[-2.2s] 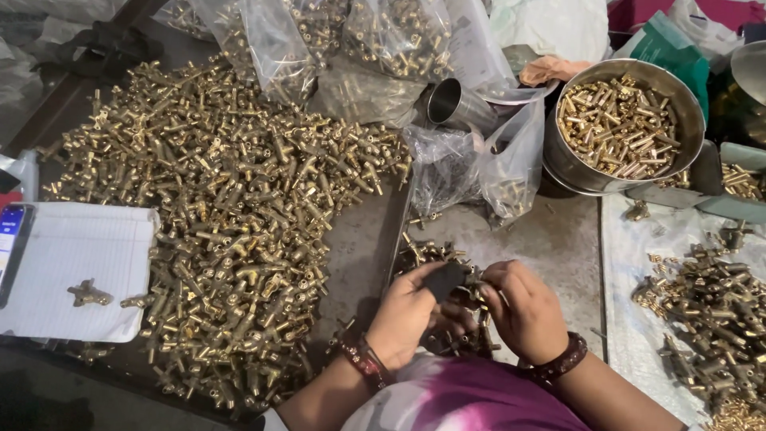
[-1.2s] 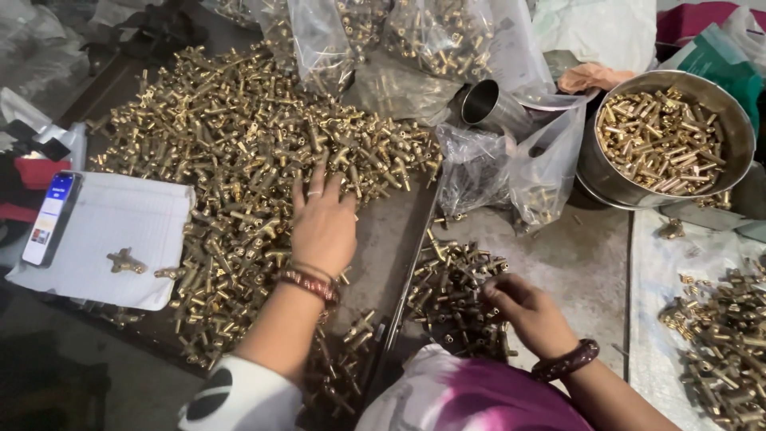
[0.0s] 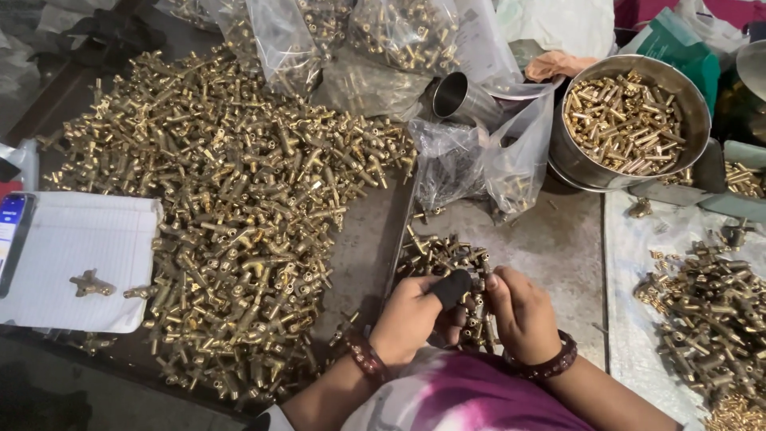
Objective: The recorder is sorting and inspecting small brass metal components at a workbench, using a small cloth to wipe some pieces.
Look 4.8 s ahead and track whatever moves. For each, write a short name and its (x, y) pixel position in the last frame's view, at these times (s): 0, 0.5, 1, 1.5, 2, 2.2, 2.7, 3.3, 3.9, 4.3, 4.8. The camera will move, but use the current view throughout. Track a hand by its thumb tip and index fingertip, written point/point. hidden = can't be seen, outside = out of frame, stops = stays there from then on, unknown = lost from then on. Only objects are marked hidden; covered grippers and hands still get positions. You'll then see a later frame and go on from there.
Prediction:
small black cloth: (451, 287) (443, 289) (444, 296) (304, 234) (224, 204) (347, 239) (445, 311) (434, 296) (434, 310) (441, 309) (445, 317)
brass valve fitting: (475, 291) (472, 288) (466, 269) hidden hidden hidden hidden hidden hidden hidden hidden
brass valve fitting: hidden hidden hidden hidden hidden (376, 249) (460, 287) (466, 300) (460, 285) (460, 283) (458, 290)
left hand: (453, 290)/(467, 294) (442, 287)/(463, 273) (440, 302)/(461, 261) (298, 244)/(298, 203) (234, 215)/(227, 191) (342, 255)/(345, 230) (444, 309)/(455, 278) (441, 294)/(460, 297) (430, 320)/(450, 267) (428, 318)/(453, 270) (439, 318)/(454, 267)
right hand: (494, 276)/(489, 285) (493, 274)/(491, 285) (490, 269)/(477, 289) (475, 284)/(470, 281) (472, 290)/(466, 289) (461, 294)/(452, 294) (478, 286)/(475, 300) (478, 295)/(482, 295) (481, 284)/(475, 302) (483, 278)/(477, 302) (484, 275)/(480, 301)

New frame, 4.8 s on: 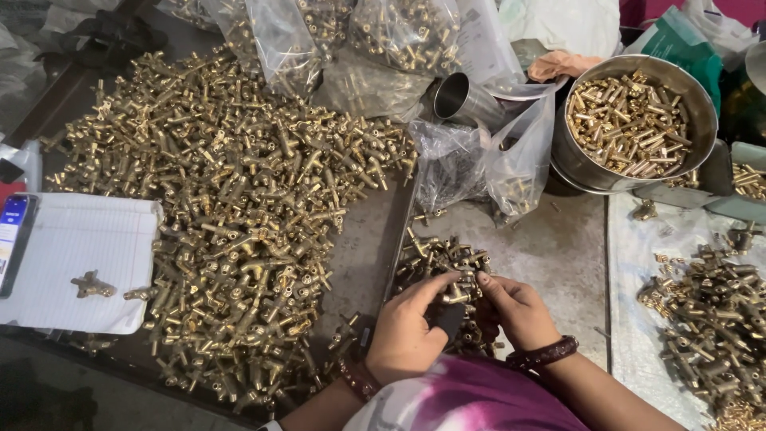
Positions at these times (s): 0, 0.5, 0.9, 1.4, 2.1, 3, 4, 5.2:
small black cloth: (446, 318) (443, 318) (441, 317) (438, 316) (445, 296) hidden (444, 308) (393, 275)
brass valve fitting: hidden hidden hidden (448, 297) (472, 301) hidden hidden hidden
brass valve fitting: hidden hidden hidden (347, 223) (347, 223) hidden (468, 295) hidden
left hand: (441, 320)/(456, 268) (329, 228)/(339, 193) (327, 215)/(326, 211) (427, 312)/(436, 281) (449, 293)/(462, 299) (352, 238)/(365, 218) (439, 314)/(456, 284) (387, 283)/(395, 246)
right hand: (486, 276)/(481, 303) (471, 295)/(469, 294) (469, 300)/(469, 299) (473, 292)/(465, 303) (484, 297)/(486, 296) (479, 291)/(478, 288) (487, 292)/(478, 303) (496, 277)/(489, 276)

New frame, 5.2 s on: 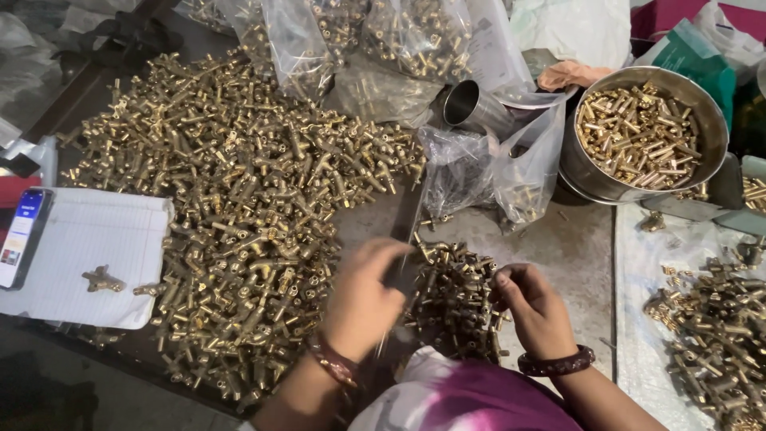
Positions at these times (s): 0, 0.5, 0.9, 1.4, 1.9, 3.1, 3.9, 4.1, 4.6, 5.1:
small black cloth: (401, 275) (313, 233) (444, 313) (459, 318) (447, 326) (453, 321) (451, 307) (451, 304) (450, 297) (463, 319)
brass valve fitting: hidden hidden (446, 347) (453, 364) (467, 305) (467, 296) hidden hidden hidden hidden
brass valve fitting: hidden hidden hidden hidden hidden hidden hidden hidden (462, 316) (480, 295)
left hand: (394, 283)/(403, 247) (311, 239)/(318, 220) (449, 305)/(460, 295) (462, 314)/(470, 326) (454, 328)/(468, 301) (460, 316)/(474, 287) (329, 253)/(324, 212) (321, 231)/(325, 218) (452, 301)/(471, 286) (464, 321)/(475, 284)
right hand: (503, 281)/(496, 279) (491, 293)/(485, 290) (471, 319)/(464, 319) (463, 356)/(466, 360) (491, 298)/(485, 314) (493, 294)/(487, 312) (494, 292)/(491, 289) (495, 295)/(491, 295) (487, 311)/(480, 305) (501, 296)/(493, 317)

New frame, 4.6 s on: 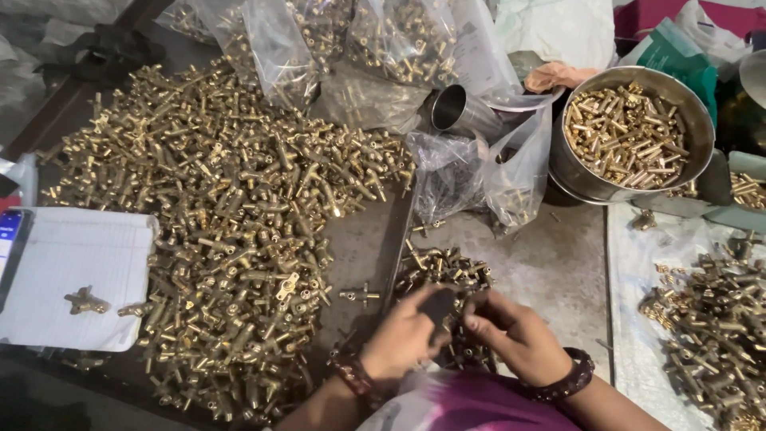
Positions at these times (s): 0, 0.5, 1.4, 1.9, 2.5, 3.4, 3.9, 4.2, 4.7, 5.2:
small black cloth: (437, 305) (450, 328) (440, 331) (442, 335) (444, 341) (443, 334) (404, 324) (383, 319) (352, 311) (433, 302)
brass valve fitting: (449, 324) (466, 302) (458, 301) hidden hidden hidden hidden hidden hidden hidden
brass valve fitting: (360, 295) (360, 295) (360, 295) (369, 292) (460, 314) (470, 304) hidden hidden hidden hidden
brass valve fitting: hidden hidden hidden hidden hidden hidden hidden hidden (362, 330) (437, 329)
left hand: (438, 310)/(458, 294) (451, 330)/(461, 292) (434, 331)/(450, 288) (354, 299)/(358, 285) (428, 343)/(452, 299) (441, 335)/(469, 300) (346, 341)/(342, 316) (338, 349)/(342, 339) (355, 318)/(372, 299) (433, 301)/(443, 283)
right hand: (473, 320)/(467, 313) (487, 303)/(481, 324) (485, 296)/(477, 316) (467, 315)/(467, 307) (480, 311)/(468, 324) (488, 297)/(475, 310) (467, 310)/(473, 295) (462, 320)/(468, 305) (462, 319)/(466, 307) (456, 335)/(452, 307)

